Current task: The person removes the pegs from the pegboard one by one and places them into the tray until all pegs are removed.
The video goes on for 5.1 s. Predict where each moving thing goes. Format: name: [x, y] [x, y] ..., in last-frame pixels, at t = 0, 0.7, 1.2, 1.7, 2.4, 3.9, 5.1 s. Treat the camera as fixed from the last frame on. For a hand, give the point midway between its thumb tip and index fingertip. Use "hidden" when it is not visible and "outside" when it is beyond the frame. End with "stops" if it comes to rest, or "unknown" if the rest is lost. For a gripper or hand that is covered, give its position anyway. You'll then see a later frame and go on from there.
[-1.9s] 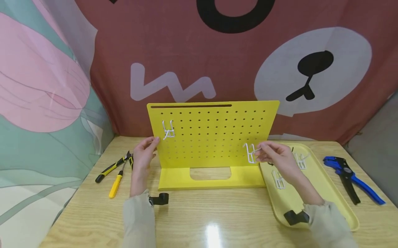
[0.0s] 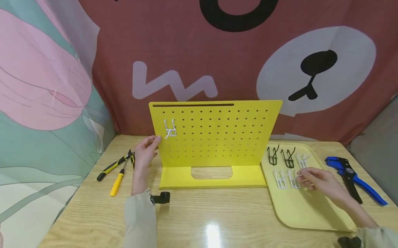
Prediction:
white wire peg hook: [170, 129] [170, 129] [170, 129] [170, 129] [170, 128] [166, 127] [201, 153]
right hand: [302, 174] [290, 154] [233, 153] [197, 147] [168, 136] [163, 138] [207, 151]

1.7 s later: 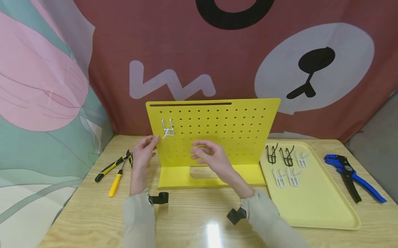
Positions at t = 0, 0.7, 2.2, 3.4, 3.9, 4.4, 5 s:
white wire peg hook: [168, 128] [168, 127] [164, 126] [200, 153] [217, 160] [248, 163] [292, 157]
right hand: [195, 147] [166, 136] [161, 138] [205, 151] [224, 159] [258, 161] [305, 156]

